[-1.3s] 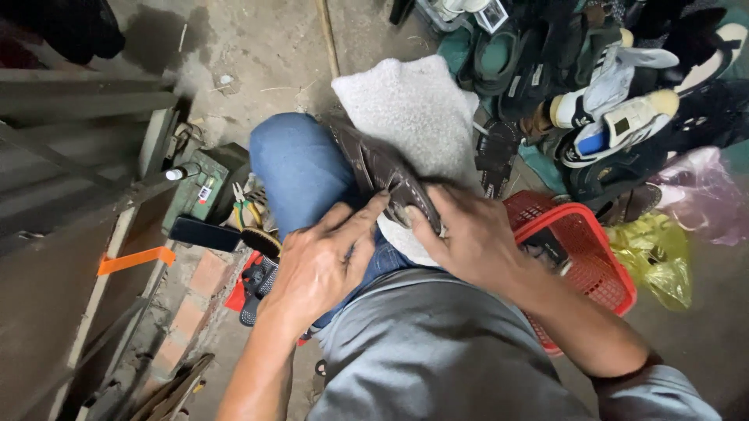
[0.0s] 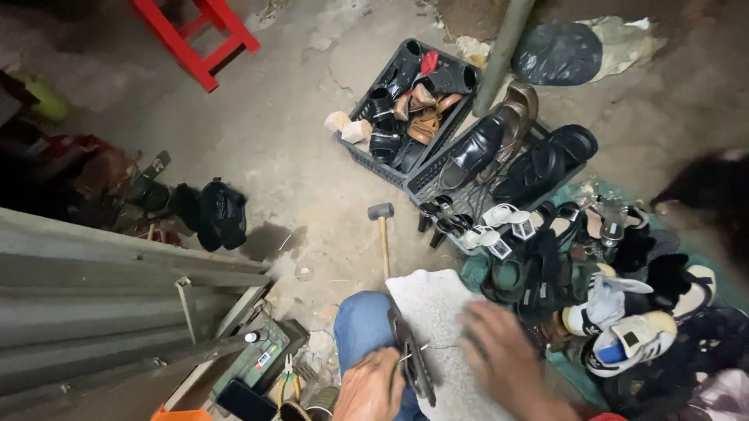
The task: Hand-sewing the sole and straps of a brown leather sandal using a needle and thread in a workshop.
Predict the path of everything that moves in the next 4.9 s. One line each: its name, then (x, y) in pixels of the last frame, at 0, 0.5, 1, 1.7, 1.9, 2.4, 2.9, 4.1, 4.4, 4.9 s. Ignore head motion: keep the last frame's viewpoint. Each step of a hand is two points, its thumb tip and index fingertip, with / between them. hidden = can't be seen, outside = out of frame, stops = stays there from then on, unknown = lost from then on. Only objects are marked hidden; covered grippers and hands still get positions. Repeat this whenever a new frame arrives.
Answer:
brown leather sandal: (412, 355) (410, 368) (397, 370) (377, 347) (377, 347) (377, 347) (377, 347) (405, 347) (409, 345) (410, 342)
sewing awl needle: (404, 358) (408, 360) (394, 355) (382, 368) (378, 372) (369, 382) (367, 387) (400, 385) stops
thin sewing thread: (442, 347) (434, 355) (428, 351) (405, 361) (399, 364) (382, 371) (388, 366) hidden hidden (425, 385)
left hand: (397, 367)/(395, 375) (409, 363)/(398, 375) (402, 360)/(388, 370) (358, 387)/(339, 412) (360, 375)/(372, 404) (356, 378)/(372, 403) (388, 372)/(389, 367) (395, 379)/(403, 367) (411, 369)/(413, 365) (419, 391)/(423, 389)
right hand: (462, 341)/(457, 314) (442, 362)/(432, 364) (440, 353)/(422, 324) (440, 377)/(425, 378) (459, 401)/(442, 405) (384, 366)/(384, 359) (390, 364)/(389, 358) (426, 391)/(449, 383) (429, 382)/(451, 382) (445, 381)/(460, 370)

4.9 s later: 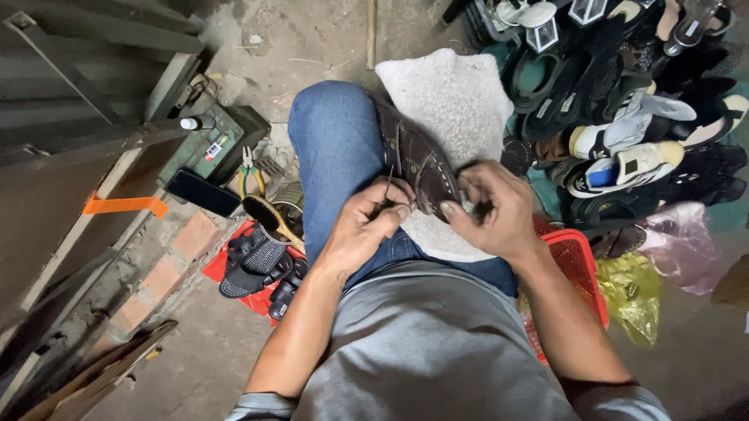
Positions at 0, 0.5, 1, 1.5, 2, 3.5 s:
brown leather sandal: (417, 159) (419, 145) (436, 140) (470, 136) (520, 154) (527, 146)
sewing awl needle: (384, 199) (404, 201) (415, 201) (432, 193) (436, 185) (502, 168)
thin sewing thread: (414, 203) (491, 167) (476, 189) hidden hidden hidden
left hand: (407, 211)/(412, 209) (430, 212)/(431, 212) (438, 214)/(440, 210) (453, 204)/(455, 202) (429, 215)/(438, 176) (486, 192)/(508, 169)
right hand: (443, 204)/(462, 191) (591, 157)/(588, 183) (460, 221)/(479, 181) (471, 195)/(480, 208) (525, 176)/(511, 191) (516, 174)/(512, 200)

